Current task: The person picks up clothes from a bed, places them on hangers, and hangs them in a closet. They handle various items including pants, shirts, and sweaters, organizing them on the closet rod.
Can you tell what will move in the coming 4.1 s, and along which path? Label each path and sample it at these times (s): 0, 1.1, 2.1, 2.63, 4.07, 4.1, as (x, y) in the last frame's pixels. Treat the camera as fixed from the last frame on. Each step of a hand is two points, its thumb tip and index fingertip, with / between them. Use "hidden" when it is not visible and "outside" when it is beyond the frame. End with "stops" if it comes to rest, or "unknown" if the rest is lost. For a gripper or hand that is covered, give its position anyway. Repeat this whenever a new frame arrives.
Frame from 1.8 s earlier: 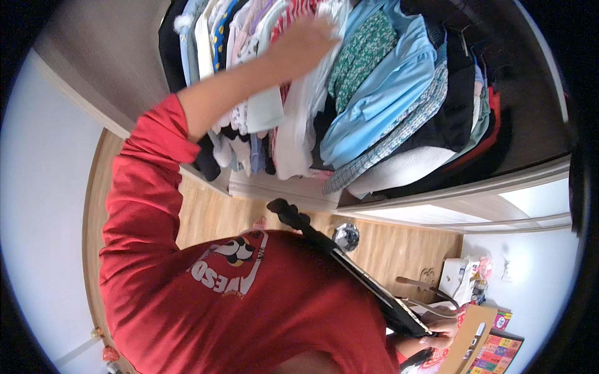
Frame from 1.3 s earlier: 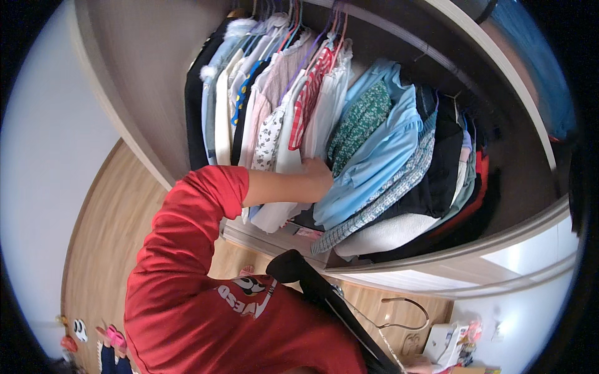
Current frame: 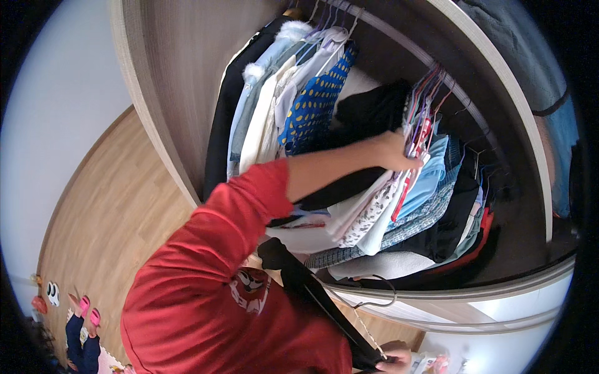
black garment on a metal hanger: (323, 304) (312, 297) (312, 287) (308, 289) (310, 126) (308, 129)
gray denim jacket: (248, 117) (248, 117) (274, 149) (332, 145) (311, 160) (311, 160)
cream blouse: (262, 122) (262, 122) (262, 122) (331, 189) (383, 191) (383, 191)
pale lavender shirt: (299, 79) (358, 130) (379, 116) (399, 125) (388, 128) (388, 128)
blue top with yellow polka dots: (314, 103) (314, 103) (314, 103) (383, 177) (402, 187) (402, 187)
left hand: (412, 163)/(398, 131) (374, 126)/(367, 102) (332, 83)/(323, 64) (385, 143)/(377, 132) (323, 90)/(318, 85) (322, 98)/(318, 94)
right hand: (378, 366)/(383, 354) (367, 366)/(370, 353) (374, 353)/(376, 341) (373, 352)/(377, 339) (332, 85)/(333, 88) (331, 90)/(333, 94)

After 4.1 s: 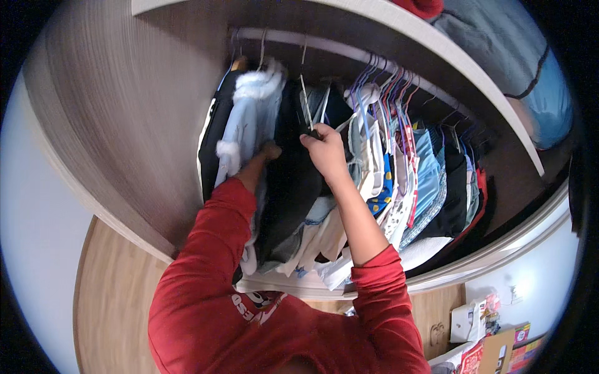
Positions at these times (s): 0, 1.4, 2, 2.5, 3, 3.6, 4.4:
black garment on a metal hanger: (292, 178) (278, 178) (197, 142) (187, 142) (239, 159) (288, 177) (280, 190)
gray denim jacket: (314, 215) (339, 184) (349, 199) (347, 203) (346, 180) (331, 198) (319, 203)
cream blouse: (328, 232) (328, 232) (328, 232) (328, 232) (328, 232) (348, 218) (336, 226)
pale lavender shirt: (373, 150) hidden hidden hidden hidden (362, 105) (361, 100)
left hand: (284, 133)/(277, 129) (292, 237)/(292, 234) (253, 183)/(256, 180) (259, 172)/(261, 168) (287, 229)/(287, 227) (294, 276)/(292, 277) (283, 150)/(278, 125)
right hand: (302, 134)/(304, 136) (323, 195)/(323, 190) (337, 193)/(337, 187) (332, 194)/(332, 189) (318, 216)/(316, 216) (349, 138)/(363, 121) (347, 129)/(349, 112)

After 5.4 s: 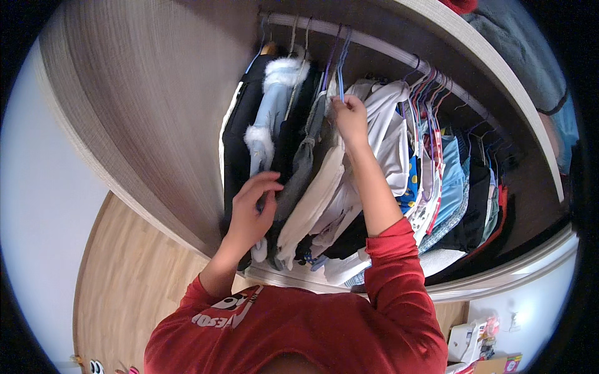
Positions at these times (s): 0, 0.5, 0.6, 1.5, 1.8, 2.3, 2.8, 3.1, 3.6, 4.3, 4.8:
cream blouse: (318, 187) (308, 180) (307, 177) (318, 176) stops
pale lavender shirt: (384, 154) (384, 154) (384, 154) (360, 160) (326, 122) stops
blue top with yellow polka dots: (409, 192) (409, 192) (409, 192) (409, 192) (409, 192) (399, 168) (387, 167) (344, 166) (345, 182) (335, 173) (369, 127)
pale pink top: hidden hidden hidden hidden (381, 247) (387, 241) (381, 205) (339, 188) (364, 194) (344, 190) (345, 188)
left hand: (270, 194)/(278, 186) (268, 223)/(276, 220) (266, 228)/(275, 225) (269, 238)/(277, 235) (284, 233)/(293, 228) (300, 169)/(309, 153) (252, 235)/(258, 232) (316, 223)/(327, 216) (358, 113)/(356, 108) (349, 113)/(349, 116) (347, 122)/(346, 103)
right hand: (329, 97)/(330, 106) (332, 90)/(321, 101) (334, 93)/(324, 104) (385, 115)/(395, 101) (394, 142)/(405, 122) (403, 135)/(421, 118) (395, 137)/(406, 121) (354, 111)/(365, 97) (384, 110)/(381, 109) (363, 102)/(357, 103) (377, 110)/(379, 110)

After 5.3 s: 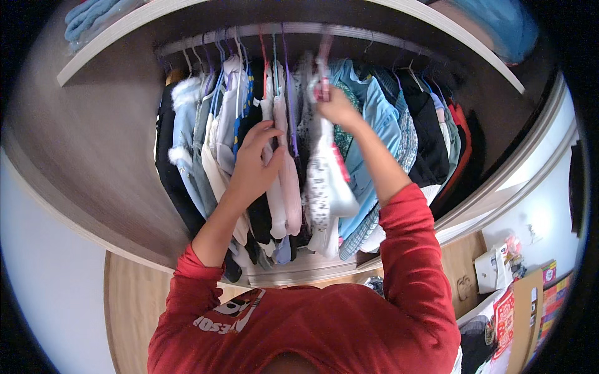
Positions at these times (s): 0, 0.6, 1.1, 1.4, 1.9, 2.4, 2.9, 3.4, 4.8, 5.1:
white floral-print blouse: (318, 182) (287, 209) (280, 195) (280, 195) (280, 195) hidden hidden hidden hidden hidden
red gingham top: (332, 131) (284, 136) (280, 140) (285, 153) (250, 131) (250, 131) (250, 131) (250, 131) hidden hidden
white top on a pink hanger: (337, 173) (299, 162) (294, 172) (299, 176) (274, 170) (256, 147) (241, 144) (256, 150) hidden hidden
left hand: (279, 148)/(280, 136) (279, 172)/(282, 163) (271, 110)/(265, 91) (283, 125)/(282, 108) (279, 210)/(275, 202) (301, 182)/(296, 172) (284, 207)/(280, 198) (303, 230)/(302, 227) (381, 317)/(377, 313) (379, 311)/(376, 307)
right hand: (317, 106)/(319, 97) (272, 85)/(269, 92) (270, 84)/(272, 88) (281, 89)/(285, 96) (356, 203)/(344, 198) (381, 324)/(378, 325) (354, 302)/(350, 301) (353, 335)/(350, 333) (372, 363)/(368, 363) (390, 367)/(386, 367)

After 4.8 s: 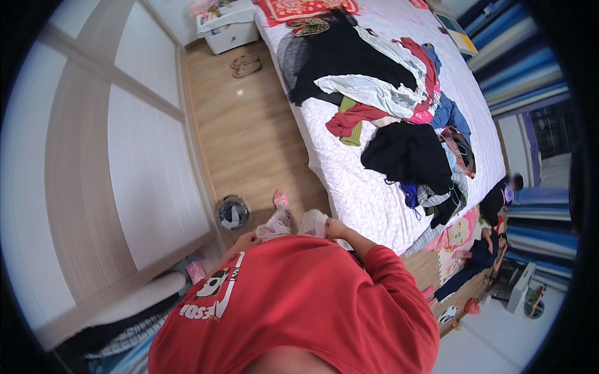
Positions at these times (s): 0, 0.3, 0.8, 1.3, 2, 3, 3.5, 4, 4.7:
white lace blouse with black dress on a purple hanger: (360, 65) (360, 65) (360, 65) (371, 70) (401, 30) (358, 40) (208, 96) (122, 102) (211, 314)
left hand: (261, 239)/(257, 241) (257, 228)/(253, 228) (256, 198)/(255, 201) (262, 177)/(261, 182) (261, 182)/(262, 186) (198, 110)/(175, 94) unknown
right hand: (324, 228)/(325, 230) (334, 203)/(333, 206) (390, 129)/(391, 129) (402, 102)/(402, 107) (447, 48)/(447, 50) unknown

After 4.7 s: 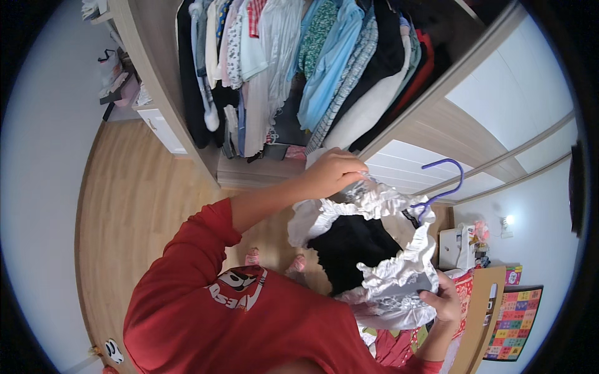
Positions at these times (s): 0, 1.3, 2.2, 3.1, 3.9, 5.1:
white lace blouse with black dress on a purple hanger: (370, 248) (380, 233) (342, 199) (279, 136) (242, 106) (265, 171)
white top on a pink hanger: (276, 61) (282, 121) (276, 138) hidden hidden hidden
left hand: (363, 177)/(364, 172) (285, 145)/(278, 124) (296, 200)/(296, 193) (277, 146)/(277, 128) (263, 118)/(266, 106) (276, 287)/(274, 283)
right hand: (420, 295)/(422, 276) (417, 243)/(428, 214) (327, 137)/(325, 107) (361, 115)/(365, 96) (366, 248)/(367, 245) (326, 302)/(323, 299)

